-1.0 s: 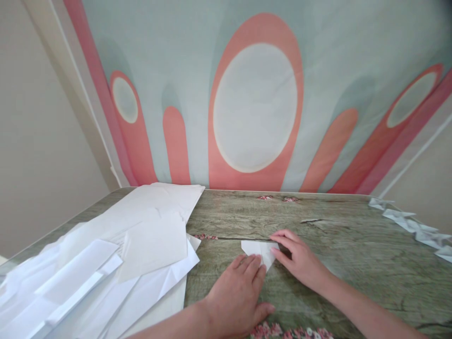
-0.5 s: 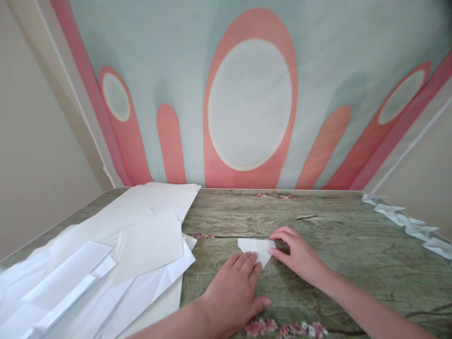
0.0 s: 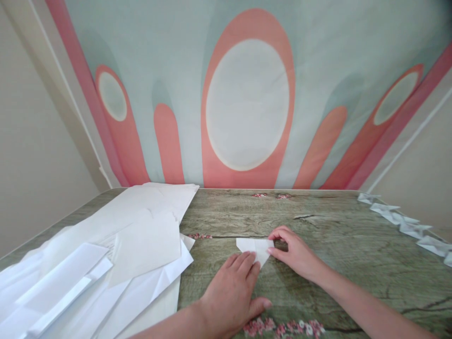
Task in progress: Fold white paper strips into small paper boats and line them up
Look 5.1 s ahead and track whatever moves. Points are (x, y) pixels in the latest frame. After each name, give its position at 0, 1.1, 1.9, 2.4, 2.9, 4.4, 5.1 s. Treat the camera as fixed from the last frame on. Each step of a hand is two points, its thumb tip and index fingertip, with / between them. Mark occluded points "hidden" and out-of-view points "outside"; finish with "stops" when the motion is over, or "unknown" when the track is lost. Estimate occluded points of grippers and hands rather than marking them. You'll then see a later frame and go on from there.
left hand: (273, 303)/(263, 268) (271, 300)/(263, 268) (271, 301)/(263, 267) (269, 299)/(264, 266) (270, 299)/(264, 266) (261, 273)/(257, 250) (260, 274)/(254, 249)
right hand: (271, 249)/(270, 243) (272, 249)/(270, 244) (264, 249)/(261, 245) (264, 248)/(255, 246) (266, 251)/(255, 249) (276, 261)/(255, 253) (280, 259)/(273, 254)

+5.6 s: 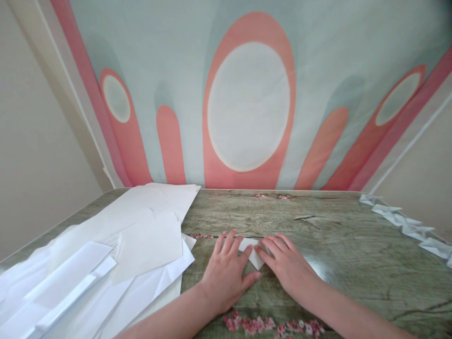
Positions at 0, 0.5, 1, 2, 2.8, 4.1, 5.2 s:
left hand: (261, 274)/(255, 248) (254, 268)/(245, 246) (253, 270)/(242, 246) (249, 267)/(243, 247) (242, 257)/(240, 235) (246, 257)/(248, 263) (245, 252)/(251, 250)
right hand: (266, 258)/(256, 249) (267, 258)/(257, 250) (286, 260)/(273, 251) (269, 252)/(271, 246) (270, 251)/(272, 256) (270, 256)/(273, 267) (264, 252)/(268, 261)

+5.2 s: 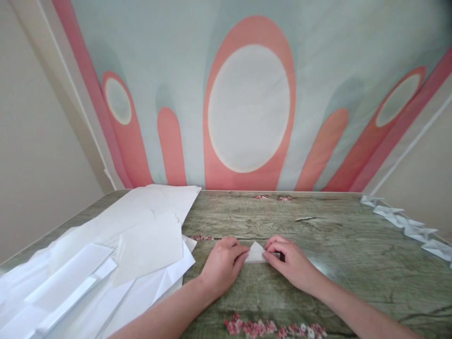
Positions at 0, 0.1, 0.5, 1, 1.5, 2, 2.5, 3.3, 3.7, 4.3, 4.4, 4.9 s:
left hand: (245, 254)/(252, 252) (247, 257)/(256, 250) (270, 307)/(263, 260) (269, 306)/(264, 261) (270, 306)/(265, 260) (274, 308)/(265, 262) (275, 312)/(265, 262) (268, 297)/(260, 255) (268, 295)/(260, 256) (269, 295)/(259, 256) (269, 296)/(260, 256) (269, 300)/(260, 256)
right hand: (265, 254)/(269, 263) (265, 254)/(269, 262) (266, 255)/(269, 262) (267, 255)/(268, 260) (266, 254)/(268, 260) (266, 254)/(267, 258) (268, 254)/(267, 253) (267, 264)/(255, 257) (271, 261)/(263, 257) (281, 256)/(271, 254) (276, 259)/(266, 253) (264, 265)/(257, 257)

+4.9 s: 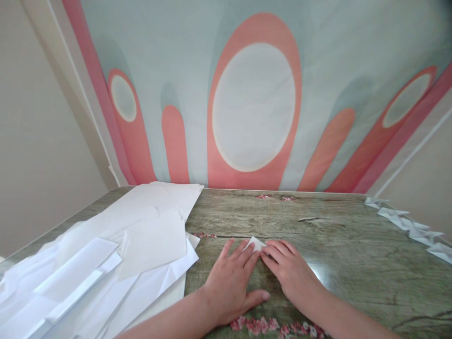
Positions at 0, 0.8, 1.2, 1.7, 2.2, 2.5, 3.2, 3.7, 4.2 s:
left hand: (272, 297)/(263, 254) (263, 281)/(248, 259) (261, 278)/(248, 260) (255, 274)/(246, 260) (250, 268)/(248, 263) (247, 259)/(246, 250) (254, 253)/(254, 252) (257, 255)/(259, 252) (252, 249)/(258, 249)
right hand: (266, 263)/(259, 255) (264, 263)/(260, 257) (268, 260)/(262, 256) (281, 256)/(273, 257) (271, 252)/(268, 248) (271, 251)/(270, 250) (272, 254)/(271, 249) (274, 255)/(271, 250) (277, 255)/(278, 254)

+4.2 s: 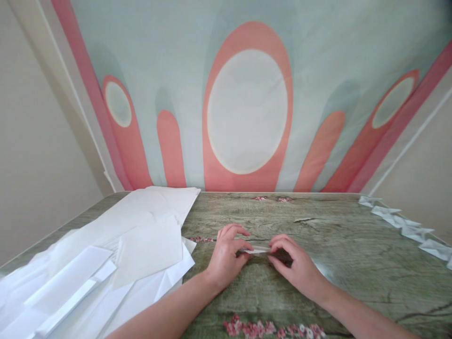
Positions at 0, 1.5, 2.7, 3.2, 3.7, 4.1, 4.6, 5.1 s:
white folded paper boat: (258, 250) (261, 255) (256, 246) (255, 242) (254, 240) (266, 238) (268, 250) (267, 253)
left hand: (248, 252)/(254, 252) (251, 255)/(259, 260) (271, 262)/(268, 256) (269, 259)/(267, 262) (267, 258)/(264, 264) (242, 230)/(250, 229) (251, 237)/(256, 237) (253, 239)/(259, 242)
right hand: (273, 258)/(274, 257) (272, 256)/(266, 249) (271, 254)/(269, 253) (270, 257)/(271, 267) (271, 258)/(270, 266) (277, 247)/(280, 255) (281, 255)/(280, 260) (282, 257)/(285, 263)

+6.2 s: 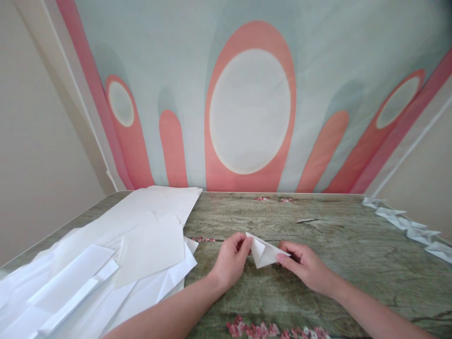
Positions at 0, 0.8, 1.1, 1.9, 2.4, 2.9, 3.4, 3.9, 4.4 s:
white folded paper boat: (263, 251) (261, 248) (261, 247) (267, 257) (267, 262) (267, 267) stops
left hand: (253, 239)/(251, 250) (248, 235)/(247, 245) (251, 237)/(250, 241) (251, 253)/(255, 252) (255, 258)/(260, 259) (265, 276)/(260, 264) (257, 273)/(255, 264) (252, 272)/(256, 268) (256, 270)/(260, 266)
right hand: (278, 256)/(286, 266) (278, 258)/(271, 245) (280, 252)/(272, 246) (278, 251)/(276, 253) (276, 254)/(272, 257) (277, 263)/(270, 262) (279, 273)/(277, 274) (283, 277)/(278, 279) (279, 276)/(272, 273)

